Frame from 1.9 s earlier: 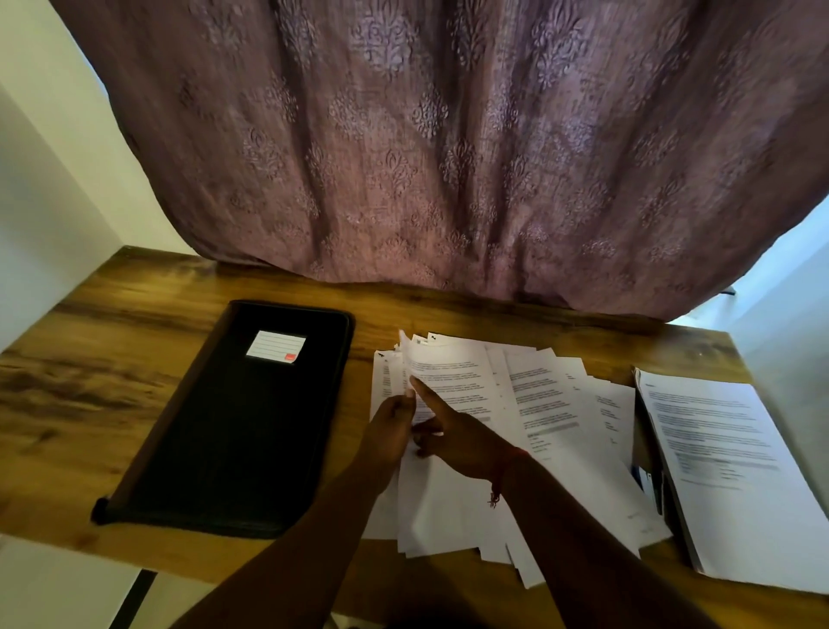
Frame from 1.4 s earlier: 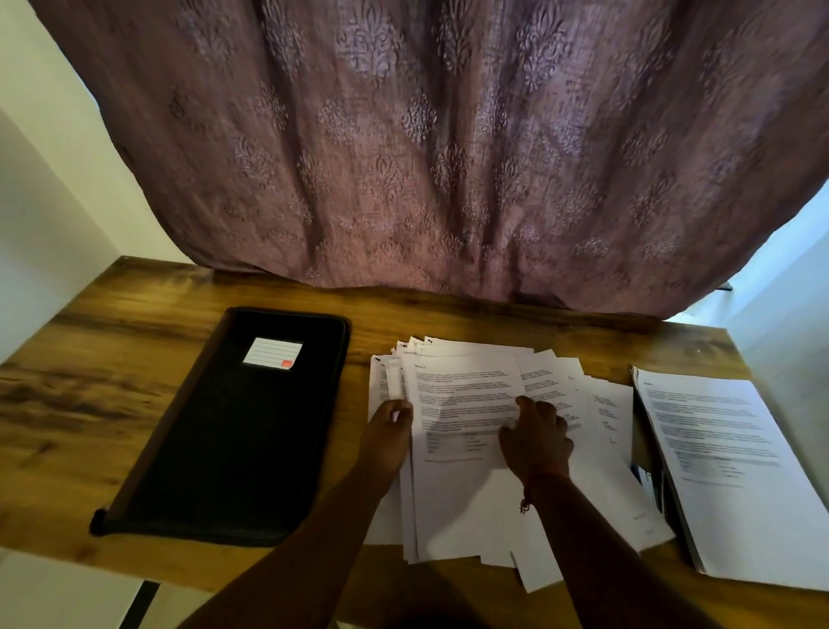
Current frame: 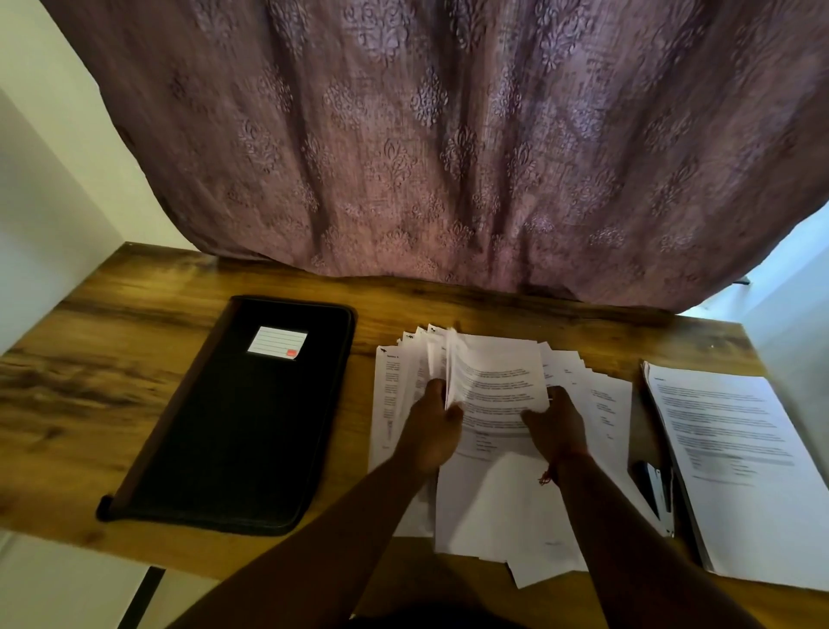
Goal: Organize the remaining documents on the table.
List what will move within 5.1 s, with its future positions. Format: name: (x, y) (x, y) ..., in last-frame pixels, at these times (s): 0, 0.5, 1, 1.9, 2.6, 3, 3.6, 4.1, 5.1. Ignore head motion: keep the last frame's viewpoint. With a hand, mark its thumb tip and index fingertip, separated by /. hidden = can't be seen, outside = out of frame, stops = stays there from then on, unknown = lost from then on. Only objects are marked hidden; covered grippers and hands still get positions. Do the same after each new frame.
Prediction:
thin set of printed pages: (495, 447) (519, 453) (516, 455) (519, 455) (519, 456) (521, 460) (520, 459) (520, 461) hidden
fanned pile of loose papers: (557, 499) (557, 499) (457, 450) (458, 441) (460, 442) (469, 436) (472, 435) (475, 436) (503, 444)
left hand: (462, 394)/(457, 381) (507, 422)/(479, 368) (418, 399)/(411, 397) (448, 401)/(413, 372) (442, 411)/(445, 408) (463, 421)/(423, 393) (461, 421)/(453, 409) (456, 423)/(452, 395) (503, 378)/(508, 372)
right hand: (523, 411)/(535, 392) (482, 380)/(480, 385) (507, 404)/(501, 402) (509, 403)/(505, 397) stops

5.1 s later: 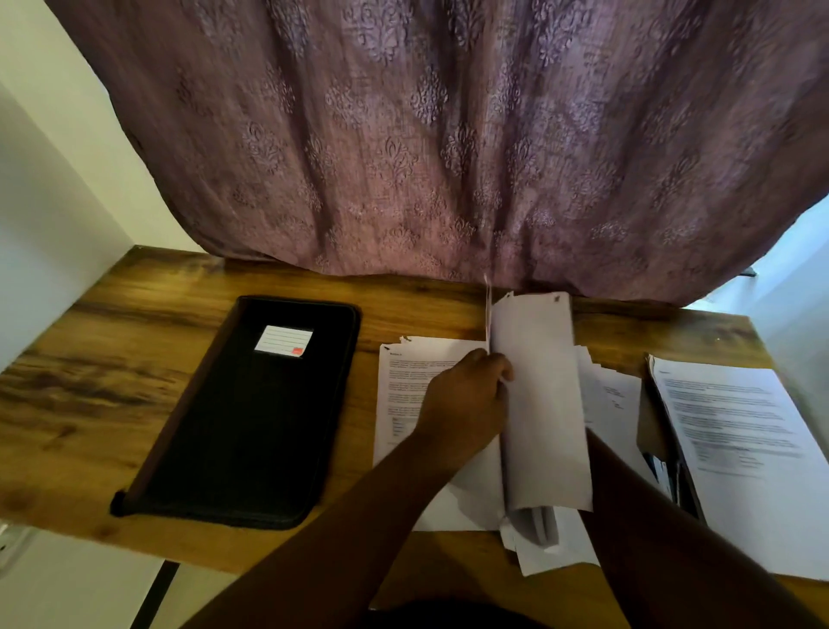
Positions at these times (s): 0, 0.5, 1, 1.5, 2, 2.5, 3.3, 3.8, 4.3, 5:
thin set of printed pages: hidden hidden (575, 427) (509, 455) (489, 453) (495, 390) (497, 357) (496, 354) (494, 362) (495, 363)
fanned pile of loose papers: (505, 434) (494, 493) (513, 475) stops
printed sheet: (490, 331) (536, 334) (467, 409) (450, 432) hidden hidden hidden hidden hidden hidden
left hand: (505, 370)/(510, 365) (501, 290)/(535, 287) (411, 365)/(416, 365) (423, 450)/(446, 437) (447, 425)/(449, 415) (442, 379)/(441, 354) (436, 314)/(428, 293) (433, 291)/(421, 273) (447, 321)/(461, 308) (447, 314)/(442, 288)

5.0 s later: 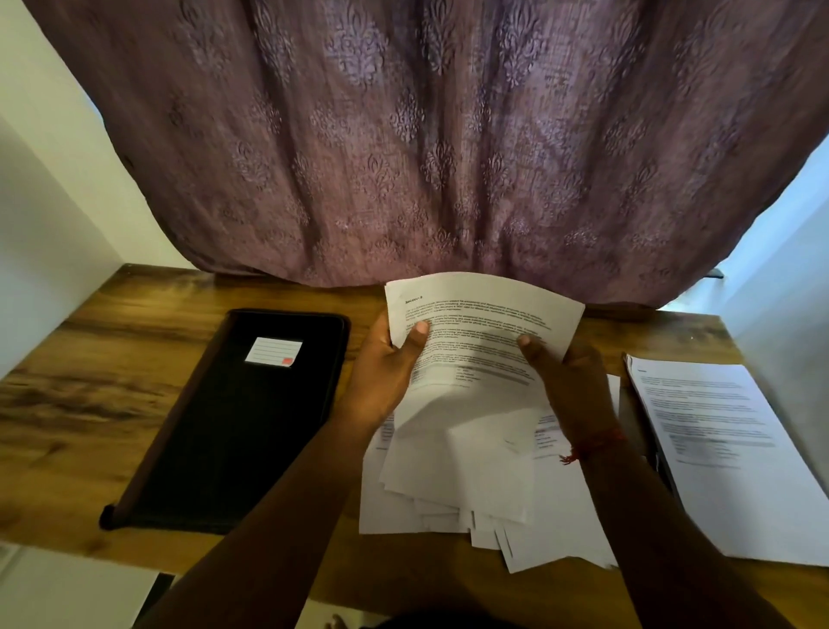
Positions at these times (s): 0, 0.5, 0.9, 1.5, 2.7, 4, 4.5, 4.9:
left hand: (427, 315)/(422, 290) (422, 292)/(433, 283) (425, 300)/(420, 271) (435, 329)/(437, 320) (401, 290)/(411, 274) (417, 315)/(414, 297) (414, 288)/(422, 272) (432, 327)/(432, 315)
right hand: (525, 333)/(526, 316) (536, 302)/(525, 287) (538, 309)/(551, 277) (504, 353)/(515, 346) (533, 292)/(528, 282) (521, 323)/(522, 309) (515, 295)/(500, 278) (515, 329)/(521, 310)

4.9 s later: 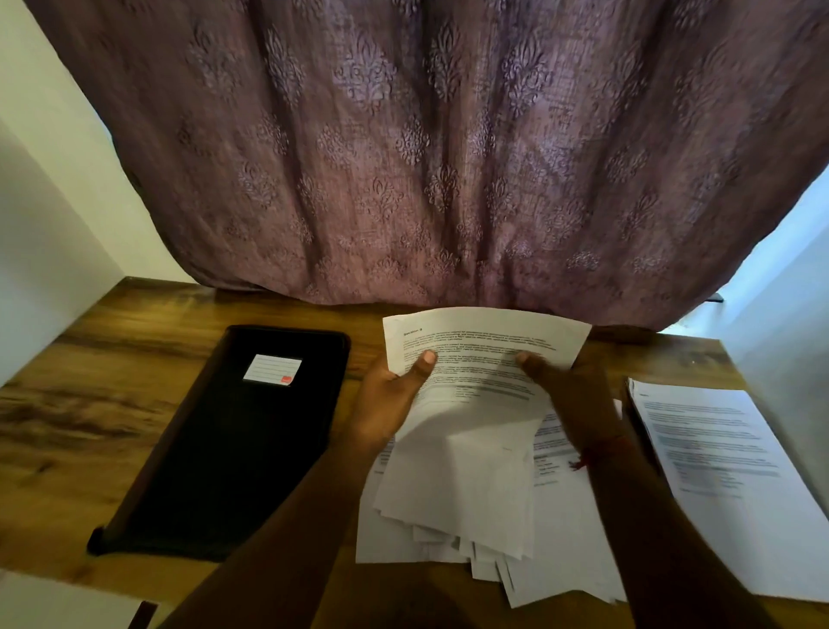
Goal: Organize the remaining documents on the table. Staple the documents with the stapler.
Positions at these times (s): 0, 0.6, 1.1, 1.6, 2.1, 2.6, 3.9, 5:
small metal stapler: (643, 495) (643, 495) (643, 495) hidden hidden hidden (547, 412) (534, 388)
thin set of printed pages: (474, 379) (464, 377) (471, 376) (481, 406) (454, 429) (464, 452) (473, 435) (481, 427)
left hand: (435, 351)/(436, 339) (427, 353)/(426, 349) (426, 358)/(433, 349) (439, 367)/(449, 359) (432, 385)/(435, 381) (431, 400)/(433, 394) (444, 385)/(447, 377) (457, 379)/(459, 368)
right hand: (519, 355)/(526, 335) (503, 371)/(515, 364) (510, 369)/(514, 363) (514, 366)/(508, 362) (609, 468)/(636, 449) (633, 490)/(637, 471) (504, 394)/(508, 373) (516, 340)/(503, 368)

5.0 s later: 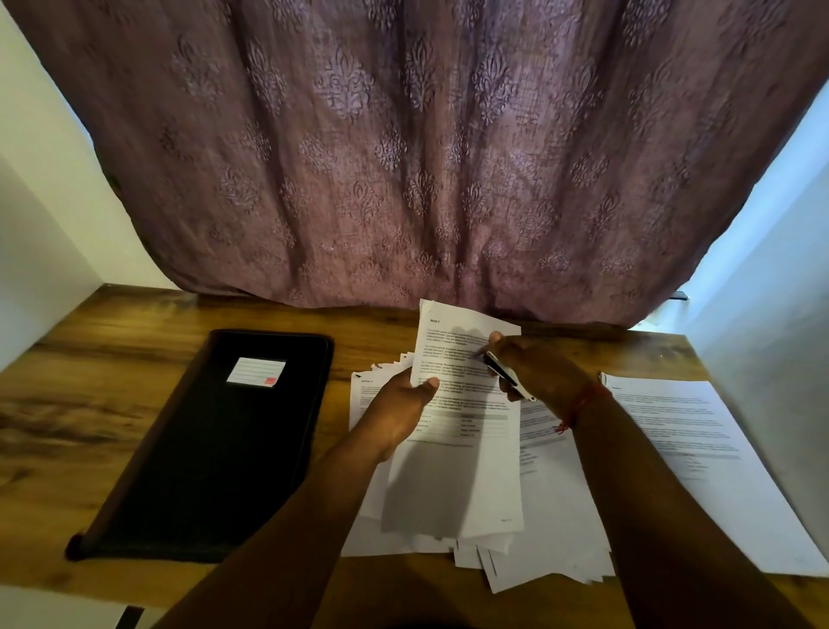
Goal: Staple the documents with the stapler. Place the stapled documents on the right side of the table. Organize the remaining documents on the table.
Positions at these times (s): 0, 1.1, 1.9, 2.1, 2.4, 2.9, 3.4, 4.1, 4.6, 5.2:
small metal stapler: (508, 376) (455, 311) (474, 297) (478, 293) (484, 289) (489, 424) (495, 427) (502, 432) (502, 432) (490, 425)
thin set of printed pages: (460, 418) (477, 429) (468, 443) (468, 447) (446, 440) (413, 429) (529, 428) (702, 475) (682, 464) (696, 464)
left hand: (437, 372)/(439, 363) (452, 375)/(454, 365) (442, 383)/(443, 367) (442, 385)/(442, 371) (420, 384)/(422, 374) (388, 385)/(391, 375) (496, 380)/(499, 371) (648, 438)/(650, 430) (631, 418)/(616, 408) (413, 419)/(399, 405)
right hand: (491, 333)/(480, 361) (465, 326)/(452, 313) (452, 323)/(446, 318) (457, 338)/(442, 328) (475, 309)/(479, 297) (477, 429)/(484, 423) (591, 406)/(575, 389) (754, 435)/(751, 426) (738, 435)/(735, 404) (494, 426)/(498, 417)

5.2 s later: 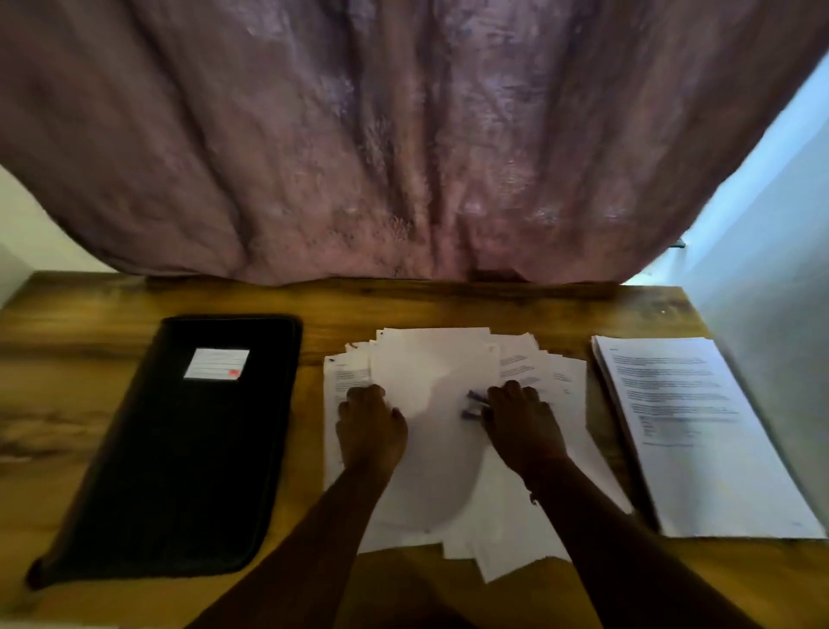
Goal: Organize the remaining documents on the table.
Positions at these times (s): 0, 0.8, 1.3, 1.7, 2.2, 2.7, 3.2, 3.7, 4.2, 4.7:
small metal stapler: (479, 406) (552, 419) (552, 419) hidden hidden hidden hidden hidden hidden hidden
fanned pile of loose papers: (453, 447) (448, 446) (463, 476) (463, 476) (457, 472) (445, 455) (451, 457) (452, 458) (453, 449) (445, 444)
printed sheet: hidden (447, 423) (486, 428) (474, 420) (459, 437) (490, 431) (515, 432) (572, 436) stops
left hand: (396, 406)/(380, 390) (440, 395)/(440, 396) (452, 404)/(462, 405) (416, 409)/(421, 407) (406, 412)/(396, 406) (431, 417)/(433, 404) (437, 413)/(437, 394) (475, 430)/(492, 416) (461, 412)/(457, 396) (426, 417)/(433, 419)
right hand: (483, 408)/(488, 396) (470, 388)/(473, 390) (491, 381)/(478, 377) (529, 399)/(524, 393) (531, 416)/(528, 402) (483, 420)/(496, 397) (442, 440)/(445, 407) (472, 395)/(473, 381) (497, 404)/(504, 384) (494, 398)/(498, 382)

